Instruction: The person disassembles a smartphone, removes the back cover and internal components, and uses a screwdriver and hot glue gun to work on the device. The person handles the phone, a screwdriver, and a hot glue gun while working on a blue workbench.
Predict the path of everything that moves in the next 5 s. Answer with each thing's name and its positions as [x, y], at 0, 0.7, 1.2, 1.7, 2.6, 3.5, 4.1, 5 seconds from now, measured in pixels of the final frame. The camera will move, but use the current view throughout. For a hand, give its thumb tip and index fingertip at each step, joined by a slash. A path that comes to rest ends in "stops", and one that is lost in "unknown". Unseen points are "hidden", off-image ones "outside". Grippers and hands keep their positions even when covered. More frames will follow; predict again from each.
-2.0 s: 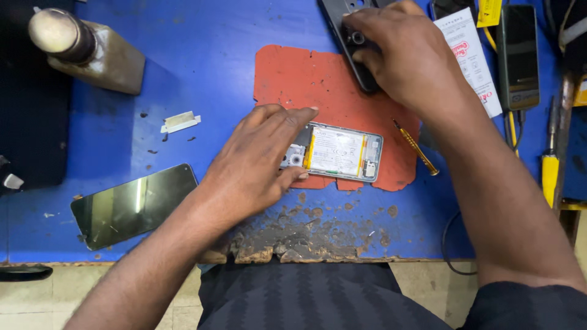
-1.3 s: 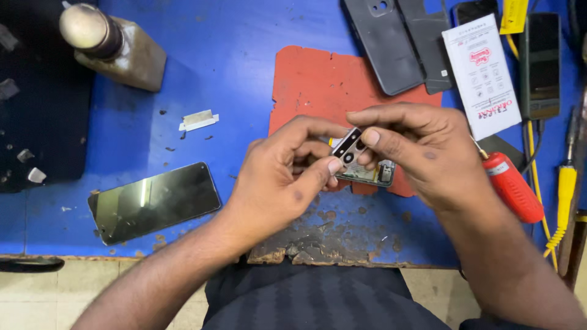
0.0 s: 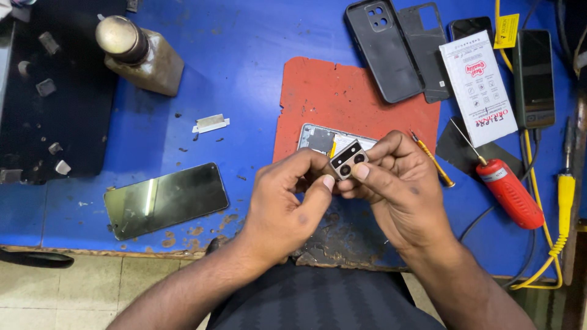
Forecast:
camera lens cover: [349, 160] [374, 184] [343, 199] [317, 211] [323, 207] [317, 180] [309, 200] [311, 164]
left hand: [328, 179]/[329, 179] [253, 173]/[259, 180] [262, 228]/[253, 207] [315, 227]/[318, 191] [302, 225]/[297, 195] [309, 191]/[310, 173] [307, 193]/[303, 186] [291, 181]/[293, 161]
right hand: [364, 165]/[370, 155] [386, 190]/[397, 169] [350, 287]/[349, 276] [328, 235]/[347, 202] [333, 224]/[337, 204] [313, 201]/[335, 175] [316, 213]/[315, 194] [321, 185]/[311, 163]

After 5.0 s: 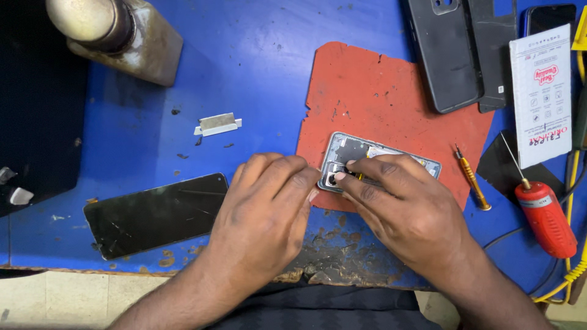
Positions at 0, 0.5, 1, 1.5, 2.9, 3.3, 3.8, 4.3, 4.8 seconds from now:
flat black phone back cover: [495, 50] [495, 50] [495, 50] [495, 50] [340, 146] [353, 173] [350, 185] [344, 182] [345, 175]
red electric glue tool with metal tip: [546, 218] [546, 218] [546, 218] hidden [558, 233] [564, 201] [487, 184] [481, 189] [475, 189]
left hand: [310, 196]/[316, 173] [309, 214]/[326, 173] [305, 218]/[334, 182] [300, 213]/[339, 180] [421, 144]/[424, 93] [425, 171]/[440, 98] [422, 156]/[446, 128] [408, 146]/[429, 124] [394, 139]/[417, 120]
right hand: [346, 201]/[338, 176] [349, 202]/[339, 177] [367, 205]/[353, 178] [502, 107]/[509, 88] [525, 199]/[547, 186] [558, 203]/outside [490, 196]/[546, 191] [480, 197]/[537, 196] [475, 200]/[525, 198]

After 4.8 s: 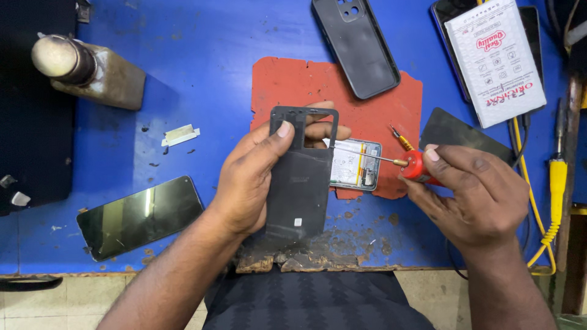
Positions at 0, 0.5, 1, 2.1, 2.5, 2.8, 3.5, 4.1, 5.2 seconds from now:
flat black phone back cover: [301, 172] [297, 176] [297, 176] [295, 173] [295, 174] [293, 169] [320, 100] [303, 95] [304, 100]
red electric glue tool with metal tip: [429, 169] [422, 176] [419, 182] [415, 194] [414, 195] [410, 193] [360, 198] [411, 175] [408, 175]
left hand: [286, 120]/[325, 107] [283, 121]/[323, 106] [282, 120]/[323, 104] [278, 115]/[318, 99] [277, 117]/[319, 101] [267, 111]/[311, 95] [307, 138]/[327, 111] [293, 130]/[311, 105] [292, 130]/[312, 107]
right hand: [402, 171]/[431, 157] [399, 176]/[425, 161] [397, 182]/[422, 168] [397, 191]/[418, 181] [396, 196]/[416, 183] [392, 195]/[415, 181] [352, 201]/[365, 162] [394, 173]/[416, 158] [393, 173]/[414, 160]

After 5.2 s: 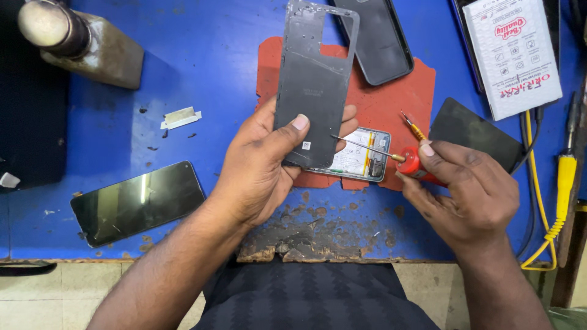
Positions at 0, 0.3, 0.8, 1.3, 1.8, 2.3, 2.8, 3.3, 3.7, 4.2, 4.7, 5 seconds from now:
flat black phone back cover: [314, 86] [312, 85] [305, 78] [297, 74] [271, 65] [261, 64] [259, 64] [264, 67] [261, 68] [263, 69] [270, 70] [301, 77]
red electric glue tool with metal tip: [424, 167] [420, 171] [410, 178] [405, 185] [389, 195] [379, 196] [379, 197] [393, 195] [374, 201] [373, 201] [387, 196] [408, 187]
left hand: [305, 115]/[324, 93] [302, 114]/[323, 92] [297, 108]/[315, 85] [290, 102]/[308, 75] [286, 143]/[281, 49] [284, 161]/[267, 42] [285, 162]/[265, 40] [286, 161]/[268, 39] [290, 165]/[266, 40] [291, 166]/[265, 40] [279, 147]/[271, 43] [305, 131]/[306, 67]
right hand: [403, 165]/[428, 152] [399, 170]/[423, 158] [393, 178]/[415, 165] [387, 187]/[411, 173] [363, 194]/[391, 172] [354, 199]/[383, 173] [355, 197]/[383, 175] [365, 194]/[398, 171] [351, 200]/[379, 180] [350, 202]/[375, 181] [365, 203]/[393, 174] [388, 193]/[422, 162]

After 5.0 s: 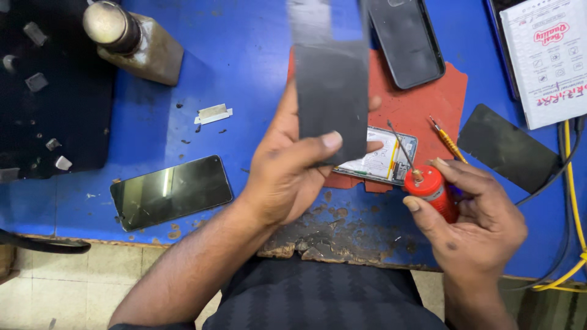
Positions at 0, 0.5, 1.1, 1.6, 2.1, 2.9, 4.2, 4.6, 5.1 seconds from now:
flat black phone back cover: [331, 81] [377, 127] [374, 133] [382, 134] [384, 141] [390, 135] [373, 153] stops
red electric glue tool with metal tip: [431, 192] [440, 173] [423, 181] [458, 169] [464, 165] [519, 163] [461, 174] [454, 176] [456, 173]
left hand: [333, 132]/[336, 71] [351, 172]/[370, 99] [344, 173]/[367, 106] [343, 185]/[373, 96] [344, 193]/[375, 99] [353, 193]/[381, 94] [375, 150]/[395, 100] [373, 149]/[396, 104] [374, 152]/[391, 103]
right hand: [410, 198]/[446, 168] [419, 171]/[449, 153] [404, 183]/[426, 162] [429, 169]/[468, 148] [439, 161]/[476, 140] [487, 161]/[544, 143] [434, 170]/[472, 155] [429, 174]/[464, 161] [429, 170]/[467, 154]

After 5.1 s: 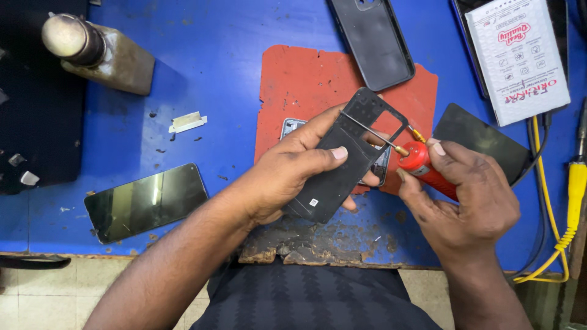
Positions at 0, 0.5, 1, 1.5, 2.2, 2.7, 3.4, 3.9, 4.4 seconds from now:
flat black phone back cover: [344, 156] [344, 155] [339, 154] [332, 142] [343, 146] [342, 147] [340, 149] stops
red electric glue tool with metal tip: [427, 169] [421, 172] [406, 178] [437, 175] [414, 166] [413, 166] [413, 165] [405, 168] [403, 169]
left hand: [343, 152]/[362, 102] [341, 151]/[363, 103] [339, 153]/[366, 110] [329, 118]/[349, 88] [340, 120]/[359, 80] [339, 122]/[358, 83] [332, 117]/[359, 83] stops
right hand: [404, 166]/[436, 149] [397, 172]/[428, 158] [389, 180]/[414, 163] [410, 172]/[450, 153] [389, 165]/[426, 148] [390, 164]/[424, 147] [389, 164]/[425, 148] [383, 168]/[416, 150] [383, 168]/[414, 150]

